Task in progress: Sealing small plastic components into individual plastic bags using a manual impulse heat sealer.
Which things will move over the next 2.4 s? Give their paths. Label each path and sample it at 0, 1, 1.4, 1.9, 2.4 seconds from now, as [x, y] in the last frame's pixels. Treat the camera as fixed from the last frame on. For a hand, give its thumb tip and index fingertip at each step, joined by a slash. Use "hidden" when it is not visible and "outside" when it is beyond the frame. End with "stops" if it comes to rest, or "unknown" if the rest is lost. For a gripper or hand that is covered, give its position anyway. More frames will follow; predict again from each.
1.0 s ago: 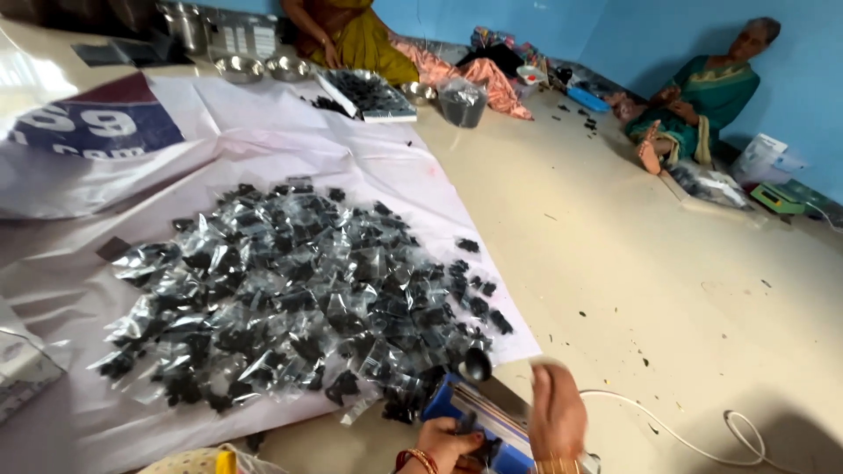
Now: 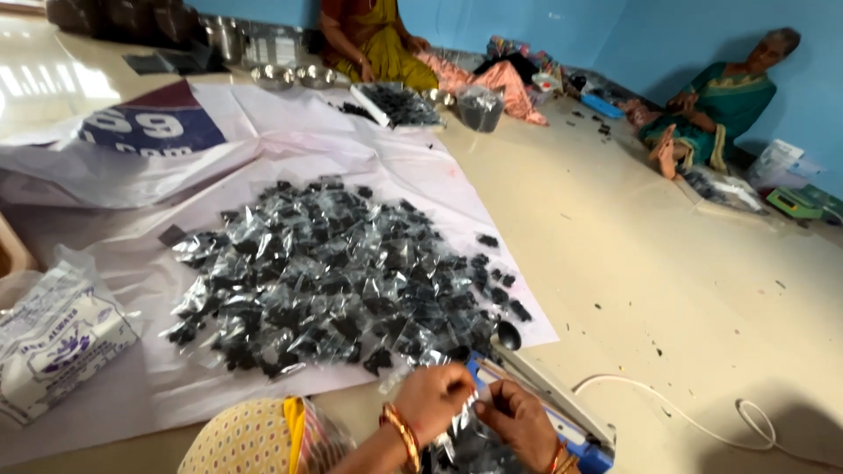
small clear bag of black components: [466, 416] [482, 425] [479, 425] [475, 429] [484, 424]
left hand: [470, 388]/[467, 387] [469, 417]/[471, 414] [483, 411]/[482, 412] [488, 411]/[483, 413] [484, 401]/[479, 399]
right hand: [479, 408]/[481, 404] [509, 406]/[512, 394] [497, 426]/[496, 414] [496, 435]/[486, 422] [500, 430]/[505, 418]

